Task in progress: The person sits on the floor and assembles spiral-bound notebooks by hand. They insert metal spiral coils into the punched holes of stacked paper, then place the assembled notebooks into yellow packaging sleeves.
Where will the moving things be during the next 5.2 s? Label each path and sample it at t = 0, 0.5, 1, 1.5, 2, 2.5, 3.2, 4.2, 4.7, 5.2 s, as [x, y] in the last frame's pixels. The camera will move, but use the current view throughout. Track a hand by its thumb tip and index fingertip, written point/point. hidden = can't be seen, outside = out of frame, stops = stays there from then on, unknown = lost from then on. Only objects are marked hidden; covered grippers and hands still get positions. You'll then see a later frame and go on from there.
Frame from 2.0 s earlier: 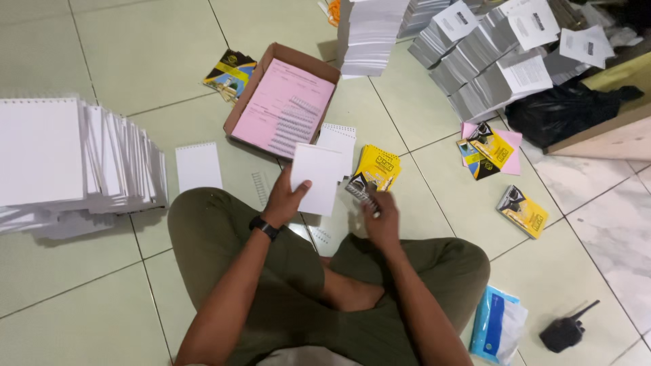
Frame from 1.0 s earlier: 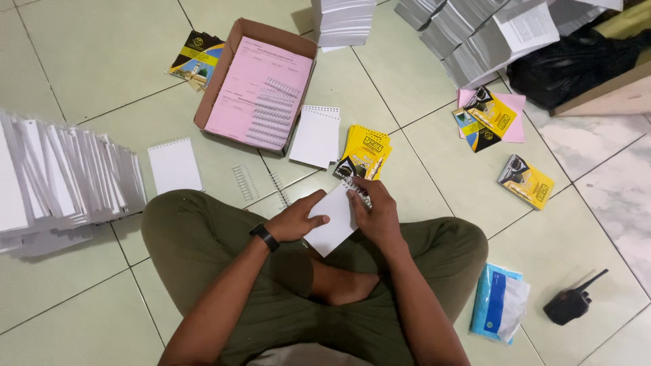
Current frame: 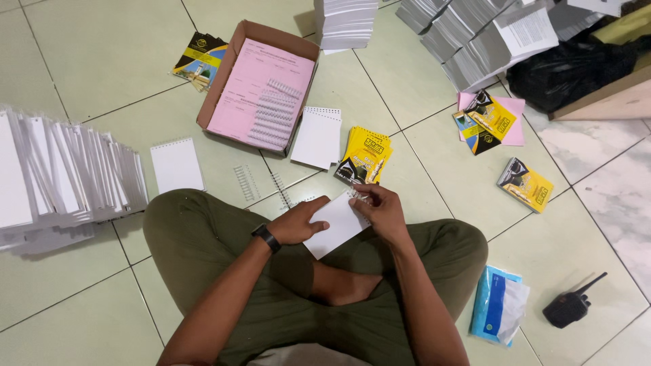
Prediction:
metal spiral coil: [360, 197] [360, 202] [364, 209] [363, 209] [363, 211] [364, 212] [365, 217] [363, 206] [359, 194] [359, 194]
right hand: [347, 205]/[353, 189] [347, 207]/[357, 196] [350, 211]/[360, 198] [356, 200]/[355, 190] [355, 203]/[355, 195] [355, 202]/[355, 197] [349, 209]/[353, 193] [354, 199]/[358, 202] stops

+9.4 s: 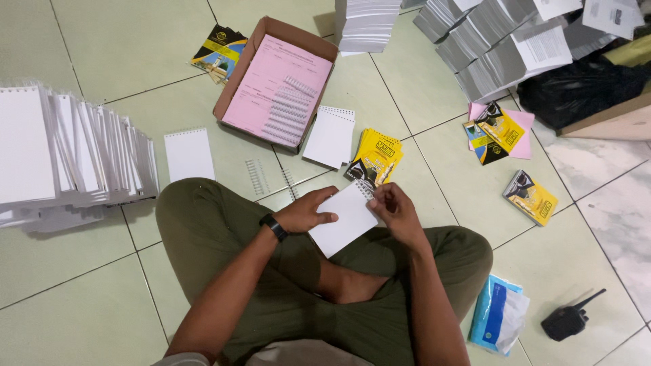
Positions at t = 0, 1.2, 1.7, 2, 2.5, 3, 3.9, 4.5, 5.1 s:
small white punched notepad: [343, 219] [344, 226] [342, 221] [344, 214] [346, 205] [346, 219] [348, 178] [349, 177] [384, 164]
metal spiral coil: [367, 193] [373, 207] [368, 197] [369, 189] [371, 181] [372, 197] [382, 187] [380, 190] [387, 157]
left hand: [345, 218]/[342, 187] [344, 223]/[347, 197] [342, 223]/[343, 194] [339, 217]/[341, 196] [343, 205]/[344, 186] [344, 214]/[348, 199] [336, 180]/[348, 182] [335, 172]/[349, 173] [368, 164]/[372, 148]
right hand: [369, 202]/[373, 196] [364, 206]/[367, 209] [364, 214]/[372, 212] [364, 202]/[365, 196] [374, 191]/[375, 195] [365, 195]/[367, 191] [384, 197]/[381, 200] [380, 201]/[385, 190] [391, 177]/[394, 172]

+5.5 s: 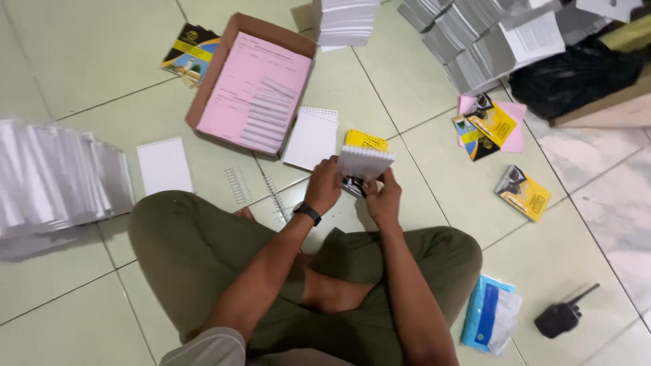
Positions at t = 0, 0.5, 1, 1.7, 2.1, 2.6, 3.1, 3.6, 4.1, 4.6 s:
small white punched notepad: [364, 164] [220, 151] [157, 160] stops
metal spiral coil: [368, 151] [220, 121] [152, 132] stops
tall stack of printed white pages: [346, 22] [346, 22] [346, 22] [346, 22] [346, 22] [346, 22] [346, 22] outside outside [374, 11]
left hand: [342, 171]/[343, 162] [238, 140]/[240, 142] [225, 133]/[223, 129] [266, 151]/[268, 148] [269, 158]/[276, 154] [275, 154]/[279, 156] [321, 65]/[307, 42] [335, 47]/[319, 14] [328, 42]/[320, 13] [335, 75]/[336, 49]
right hand: [370, 179]/[374, 170] [249, 173]/[250, 155] [179, 167]/[185, 154] [253, 222]/[248, 210] [366, 186]/[391, 184] [354, 176]/[374, 168] [375, 72]/[391, 63] [357, 37]/[367, 22] [357, 26]/[363, 32] [374, 64]/[380, 70]

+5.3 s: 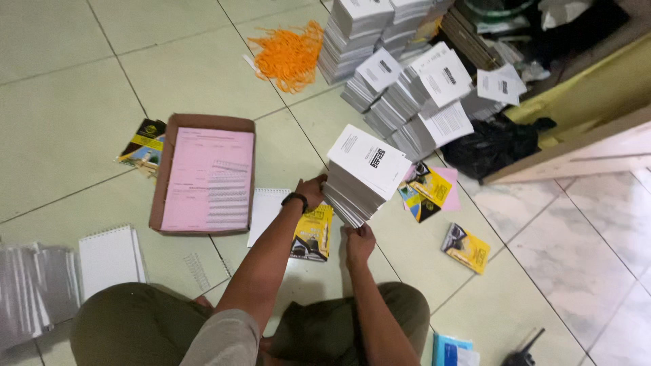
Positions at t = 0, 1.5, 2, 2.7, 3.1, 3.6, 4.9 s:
tall stack of printed white pages: [363, 174] [375, 180] [330, 158] [319, 177] stops
thick bundle of printed white pages: hidden hidden hidden hidden hidden [324, 144] [336, 127]
left hand: [323, 191]/[329, 180] [336, 191]/[339, 188] [298, 194]/[302, 182] [283, 107]/[295, 124] [318, 141]/[308, 136] [313, 145]/[299, 135] [321, 117]/[314, 122]
right hand: [345, 230]/[358, 220] [342, 238]/[349, 229] [347, 206]/[344, 199] [383, 162]/[365, 164] [377, 146]/[355, 169] [371, 149]/[356, 170] [367, 184]/[364, 184]

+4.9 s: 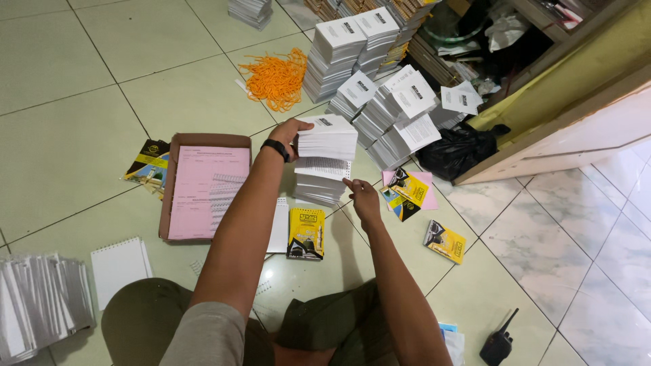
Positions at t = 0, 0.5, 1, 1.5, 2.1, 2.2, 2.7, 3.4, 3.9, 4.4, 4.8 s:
thick bundle of printed white pages: [327, 136] [328, 120] [321, 125] [314, 126] [326, 139] [327, 141] [328, 152] [335, 145] [337, 141] [366, 203] [334, 255]
left hand: [314, 128]/[308, 133] [316, 112]/[314, 117] [309, 120]/[306, 125] [305, 123]/[301, 124] [323, 133]/[301, 112] [321, 134]/[297, 116] [311, 129]/[287, 140] [327, 131]/[308, 132] [324, 132]/[307, 130] [347, 211]/[318, 175] [316, 271]/[302, 235]
right hand: [356, 181]/[353, 182] [351, 181]/[350, 178] [340, 184]/[341, 160] [344, 175]/[340, 157] [344, 129]/[341, 136] [345, 131]/[343, 137] [343, 140]/[341, 151] [351, 139]/[343, 152] [354, 135]/[346, 145] [381, 203]/[380, 193] [344, 265]/[359, 234]

